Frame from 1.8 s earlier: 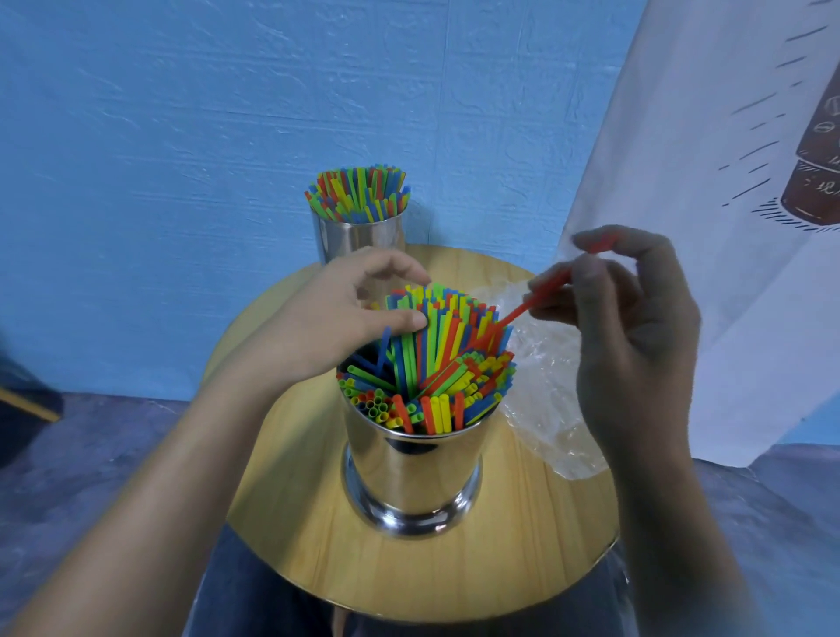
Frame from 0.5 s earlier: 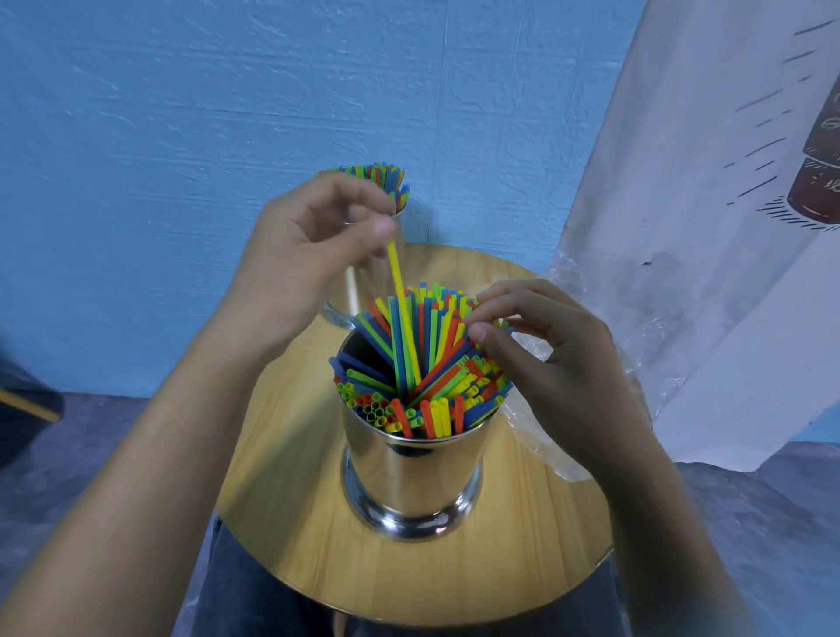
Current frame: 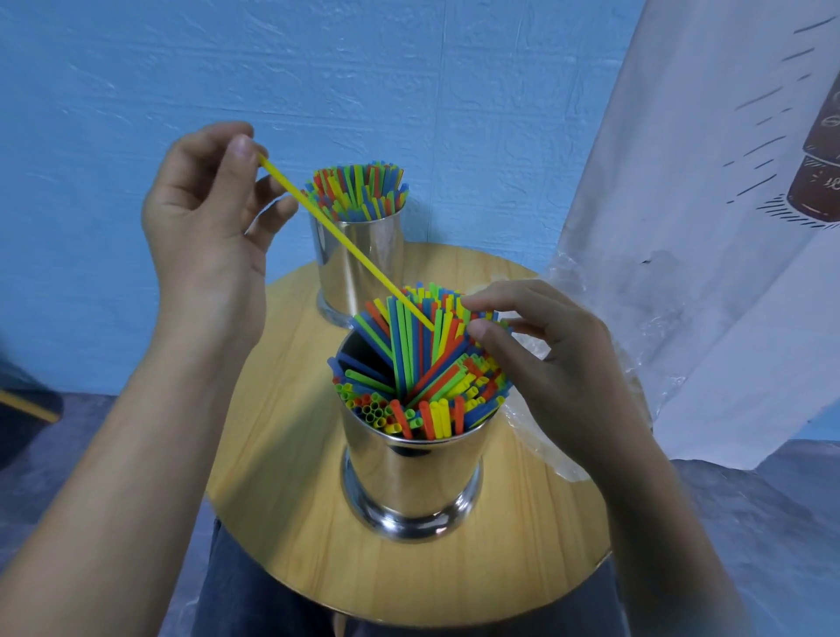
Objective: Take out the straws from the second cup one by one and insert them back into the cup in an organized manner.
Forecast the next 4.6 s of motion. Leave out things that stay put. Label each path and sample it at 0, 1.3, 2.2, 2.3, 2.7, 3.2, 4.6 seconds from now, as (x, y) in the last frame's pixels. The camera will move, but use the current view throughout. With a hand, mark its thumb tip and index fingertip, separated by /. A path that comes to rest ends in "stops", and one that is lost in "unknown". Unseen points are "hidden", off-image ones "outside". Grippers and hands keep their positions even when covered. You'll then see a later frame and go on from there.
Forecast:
yellow straw: (345, 242) (552, 298) hidden hidden hidden hidden hidden
green straw: hidden hidden (413, 346) (412, 344) (382, 303) (399, 258) hidden
left hand: (251, 150)/(250, 142) (419, 314)/(412, 294) (413, 306)/(414, 304) (410, 301)/(410, 303) (349, 214)/(356, 207) (284, 206)/(286, 204) (415, 308)/(409, 300)
right hand: (482, 318)/(469, 305) (651, 243)/(646, 235) (476, 319)/(471, 325) (477, 321)/(469, 325) (476, 326)/(473, 330) (486, 307)/(481, 298) (481, 325)/(474, 325)

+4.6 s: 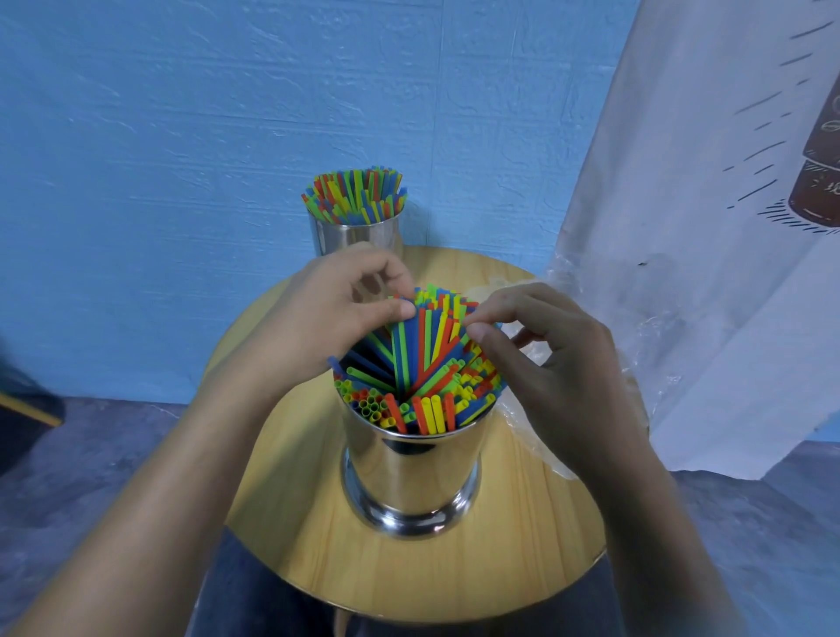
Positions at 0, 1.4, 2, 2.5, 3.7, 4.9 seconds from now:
blue straw: (412, 344) (327, 252) (396, 257) (522, 273) hidden hidden
blue straw: hidden hidden hidden hidden (432, 328) (379, 237)
left hand: (413, 308)/(406, 300) (215, 182)/(216, 176) (263, 235)/(261, 236) (389, 298)/(388, 278) (434, 296)/(434, 299) (344, 184)/(342, 157)
right hand: (476, 323)/(469, 323) (476, 324)/(462, 307) (507, 290)/(502, 300) (604, 254)/(582, 256) (481, 309)/(470, 310) (485, 318)/(461, 311)

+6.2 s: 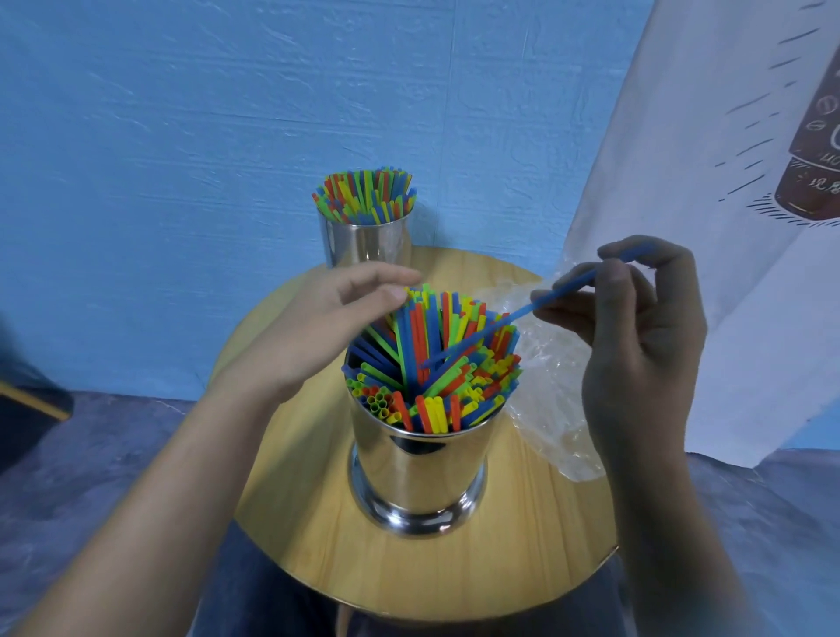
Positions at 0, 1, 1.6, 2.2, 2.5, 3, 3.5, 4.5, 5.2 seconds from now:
blue straw: hidden (400, 338) (312, 239) (407, 274) (463, 278) (539, 295) (482, 326) hidden hidden
blue straw: hidden hidden hidden hidden hidden hidden hidden (418, 339) (340, 255)
left hand: (402, 287)/(423, 280) (400, 310)/(391, 303) (241, 189)/(229, 178) (313, 241)/(307, 243) (350, 257)/(343, 264) (428, 325)/(416, 292) (415, 318)/(414, 290) (413, 314)/(406, 303) (264, 175)/(254, 172)
right hand: (613, 264)/(604, 259) (489, 316)/(480, 323) (487, 316)/(477, 322) (492, 307)/(491, 293) (527, 293)/(530, 284) (617, 259)/(592, 262) (499, 301)/(511, 274) (495, 310)/(480, 300) (488, 319)/(473, 328)

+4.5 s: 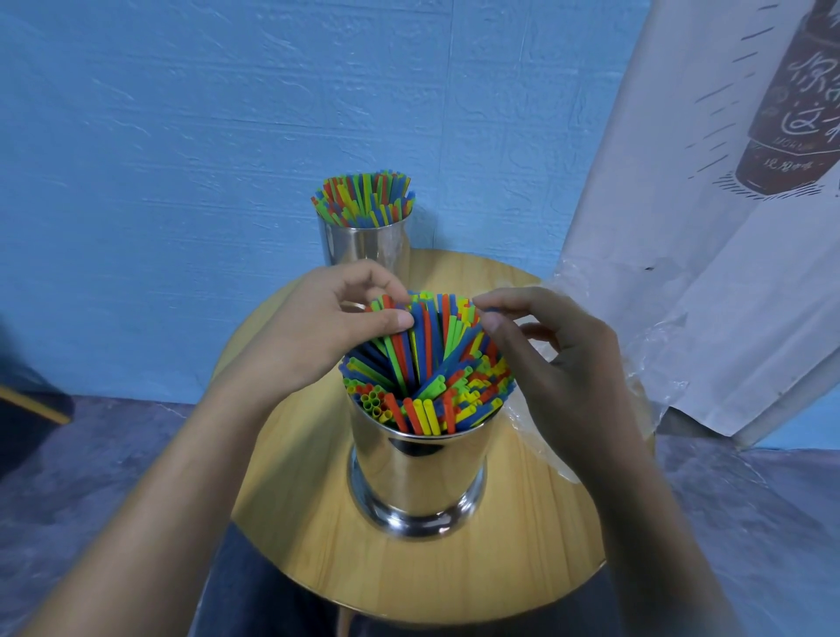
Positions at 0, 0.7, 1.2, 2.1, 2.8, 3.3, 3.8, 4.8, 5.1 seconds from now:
steel cup of colorful straws: (420, 443) (420, 443) (420, 443) (420, 443) (413, 477) stops
blue straw: (416, 341) (339, 258) (400, 269) (479, 332) hidden hidden hidden hidden hidden
red straw: hidden hidden hidden hidden hidden hidden (430, 315) (343, 264) (372, 288)
left hand: (411, 316)/(405, 306) (263, 179)/(252, 177) (295, 231)/(289, 237) (393, 327)/(415, 298) (431, 331)/(437, 312) (433, 320)/(427, 317) (426, 285)/(430, 269) (229, 191)/(224, 202) (259, 235)/(253, 245)
right hand: (492, 312)/(477, 302) (485, 321)/(471, 330) (495, 305)/(492, 296) (490, 302)/(518, 278) (471, 331)/(457, 316) (478, 330)/(460, 319) (485, 330)/(462, 321) (485, 329)/(461, 319) (482, 318)/(464, 316)

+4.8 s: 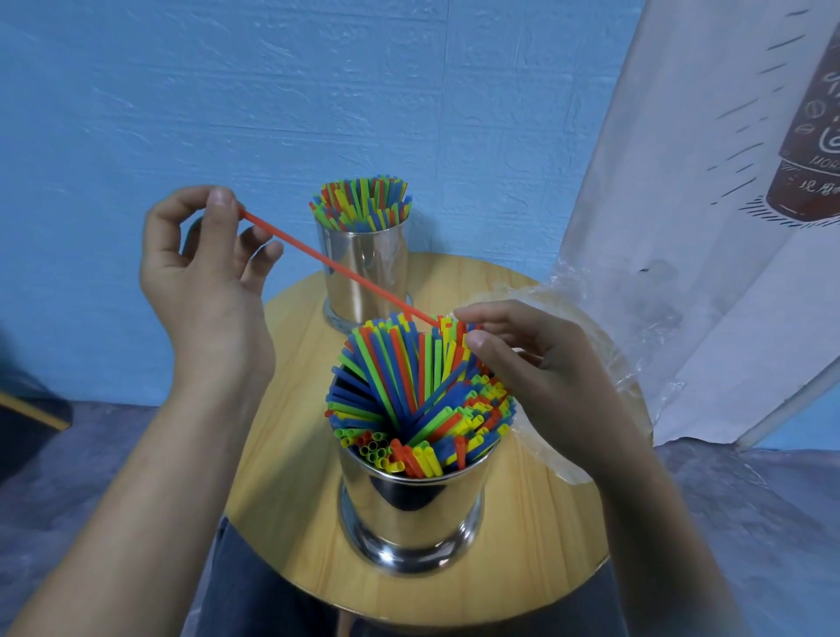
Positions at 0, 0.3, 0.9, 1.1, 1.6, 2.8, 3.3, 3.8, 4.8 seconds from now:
red straw: (340, 268) (369, 292) (511, 303) (513, 324) (441, 376) (441, 376) (441, 376) hidden hidden
blue straw: hidden hidden hidden hidden hidden (383, 268) (516, 309) (432, 376) hidden
left hand: (228, 198)/(222, 208) (258, 241)/(251, 250) (388, 306)/(389, 304) (430, 338)/(427, 305) (422, 326)/(423, 321) (271, 214)/(267, 217) (404, 327)/(408, 290) (404, 336)/(421, 330) (433, 355)/(435, 344)
right hand: (481, 332)/(457, 322) (478, 321)/(460, 319) (603, 257)/(588, 266) (584, 269)/(569, 266) (478, 314)/(474, 318) (489, 316)/(475, 314) (628, 260)/(617, 253) (463, 329)/(444, 333) (475, 333)/(449, 343)

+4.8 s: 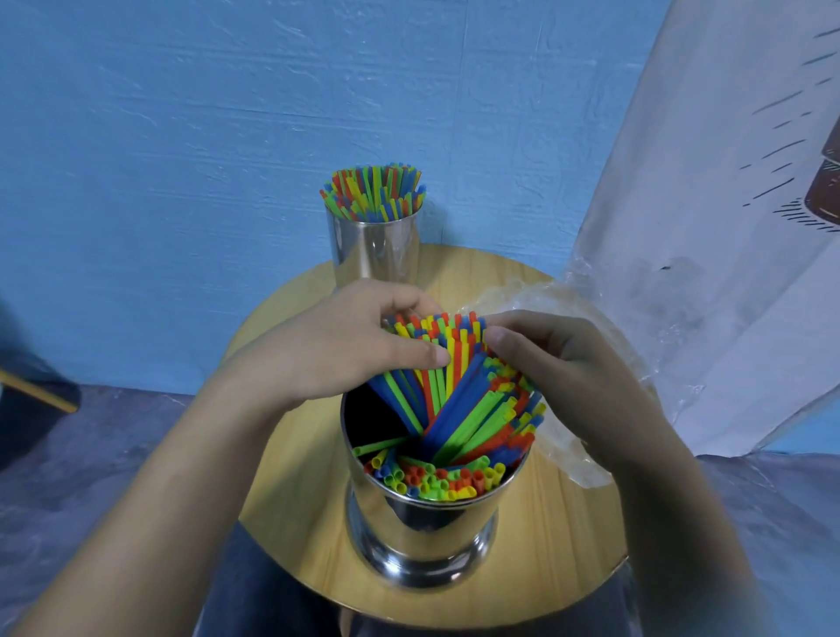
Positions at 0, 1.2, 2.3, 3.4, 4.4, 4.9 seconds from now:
yellow straw: hidden (454, 347) (472, 274) hidden hidden hidden
red straw: hidden hidden hidden (461, 312) (461, 283) (581, 307)
left hand: (448, 352)/(450, 341) (462, 321)/(457, 323) (353, 235)/(348, 238) (451, 264)/(456, 264) (346, 241)/(349, 244) (454, 361)/(461, 329)
right hand: (493, 331)/(465, 341) (497, 335)/(477, 340) (555, 307)/(529, 280) (512, 327)/(496, 335) (532, 319)/(523, 300) (653, 264)/(631, 264)

